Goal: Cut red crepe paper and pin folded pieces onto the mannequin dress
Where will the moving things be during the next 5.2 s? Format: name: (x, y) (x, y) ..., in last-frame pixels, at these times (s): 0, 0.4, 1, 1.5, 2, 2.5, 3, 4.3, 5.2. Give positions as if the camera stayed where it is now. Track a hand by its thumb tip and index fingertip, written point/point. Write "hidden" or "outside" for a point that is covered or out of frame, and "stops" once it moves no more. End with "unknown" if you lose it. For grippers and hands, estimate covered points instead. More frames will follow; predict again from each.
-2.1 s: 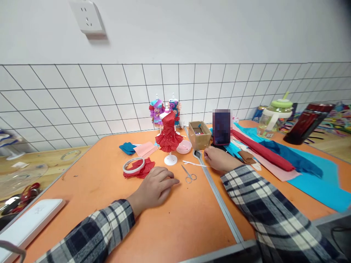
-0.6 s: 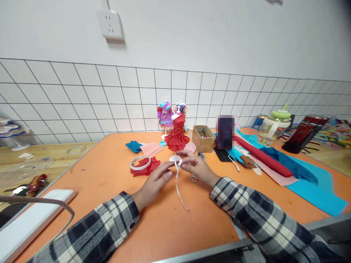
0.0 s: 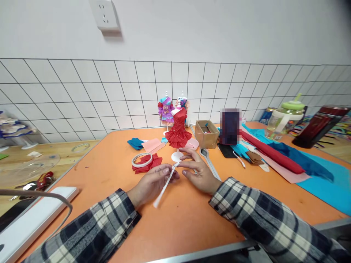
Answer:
long white tape strip: (166, 185) (169, 185) (166, 181) (166, 176) (171, 178) (176, 179) (179, 179) (176, 169) (177, 167)
left hand: (171, 171)/(174, 172) (177, 179)/(177, 181) (174, 176)/(174, 173) (176, 180)/(176, 178) (177, 183)/(176, 182) (179, 184)/(177, 183) (179, 185)/(177, 185) (172, 175)/(175, 174) (174, 170)/(173, 167)
right hand: (184, 170)/(175, 166) (182, 173)/(179, 175) (219, 128)/(213, 124) (219, 126)/(214, 120) (220, 133)/(239, 127) (221, 133)/(237, 126) (229, 140)/(231, 132) (175, 175)/(172, 170) (180, 169)/(180, 170)

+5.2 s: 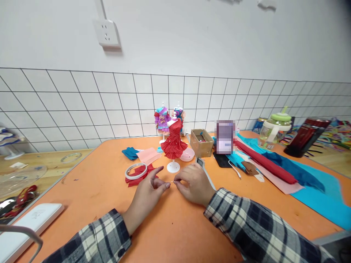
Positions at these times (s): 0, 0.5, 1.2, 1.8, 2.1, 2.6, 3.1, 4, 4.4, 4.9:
long white tape strip: (171, 183) (169, 187) (168, 188) (154, 203) (161, 191) (179, 175) (193, 167) (207, 171) (214, 173) (214, 173)
left hand: (169, 183)/(169, 179) (167, 189)/(167, 190) (166, 194)/(168, 197) (171, 189)/(171, 192) (162, 178)/(165, 176) (177, 204)/(177, 175) (168, 200)/(174, 173) (174, 195)/(178, 188) (171, 186)/(174, 196) (169, 185)/(174, 191)
right hand: (176, 182)/(176, 183) (173, 187)/(172, 185) (172, 191)/(170, 192) (169, 187)/(173, 189) (187, 162)/(181, 161) (181, 173)/(188, 155) (196, 165)/(198, 147) (204, 160)/(201, 150) (185, 192)/(170, 188) (184, 193)/(169, 185)

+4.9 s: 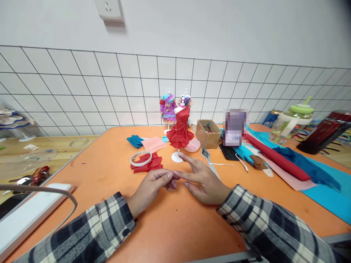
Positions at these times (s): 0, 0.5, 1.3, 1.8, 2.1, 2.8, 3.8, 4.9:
left hand: (174, 174)/(179, 180) (170, 171)/(176, 178) (165, 170)/(165, 177) (174, 181)/(175, 188) (176, 183)/(174, 190) (163, 162)/(159, 158) (178, 183)/(181, 188) (176, 181)/(179, 185)
right hand: (188, 182)/(174, 173) (183, 191)/(172, 170) (183, 178)/(182, 155) (179, 183)/(176, 180) (181, 185)/(179, 186) (184, 179)/(183, 181) (189, 177)/(187, 180) (212, 164)/(220, 169)

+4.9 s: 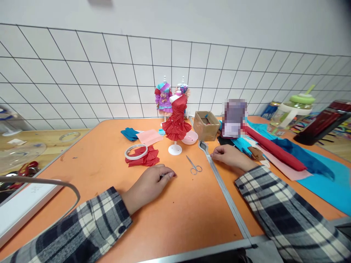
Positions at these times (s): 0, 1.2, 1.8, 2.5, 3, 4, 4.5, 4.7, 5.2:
left hand: (172, 174)/(175, 178) (171, 174)/(177, 169) (200, 175)/(210, 165) (198, 172)/(207, 168) (198, 174)/(209, 168) (163, 178)/(166, 175) (143, 164)/(146, 156) (140, 164)/(142, 151) (132, 162)/(140, 159)
right hand: (209, 157)/(217, 161) (210, 161)/(214, 161) (210, 161)/(213, 161) (211, 160)/(214, 161) (213, 151)/(213, 152) (214, 117)/(216, 117) (187, 151)/(186, 150) (157, 167)/(154, 164) (156, 155)/(155, 156)

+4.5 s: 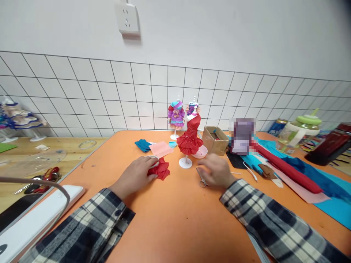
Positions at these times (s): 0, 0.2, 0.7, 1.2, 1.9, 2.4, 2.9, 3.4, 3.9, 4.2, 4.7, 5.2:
small red crepe paper piece: hidden hidden hidden (167, 166) (186, 182) (183, 180) (182, 180) (183, 182) (183, 183) (183, 183) (185, 189) (186, 190)
left hand: (157, 174)/(160, 166) (154, 174)/(156, 161) (147, 171)/(153, 169) (149, 170)/(154, 168) (181, 194)/(186, 193) (183, 193)/(184, 197) (184, 192)/(182, 196) (183, 191)/(184, 193) stops
right hand: (201, 163)/(199, 163) (171, 178)/(167, 174) (168, 166)/(167, 167) (174, 163)/(173, 164) (191, 175)/(188, 172) (187, 191)/(185, 192) (188, 190)/(186, 191) stops

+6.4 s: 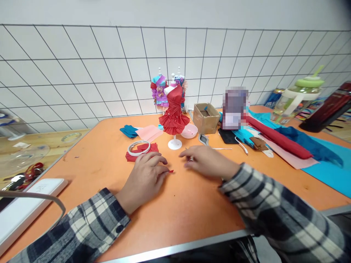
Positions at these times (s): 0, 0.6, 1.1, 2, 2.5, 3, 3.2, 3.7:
small red crepe paper piece: (171, 172) (171, 168) (171, 162) (175, 168) (171, 162) (176, 182) (176, 187) (171, 170)
left hand: (166, 170)/(170, 173) (167, 169)/(168, 172) (170, 165)/(171, 168) (170, 170)/(174, 174) (167, 164)/(168, 165) (171, 181)/(175, 186) (172, 186)/(175, 192) (169, 170)/(169, 173)
right hand: (188, 163)/(184, 160) (212, 153)/(212, 155) (171, 167)/(178, 164) (170, 173)/(176, 168) (172, 166)/(174, 166) (176, 180)/(176, 179) (177, 179)/(176, 180) (174, 172)/(174, 172)

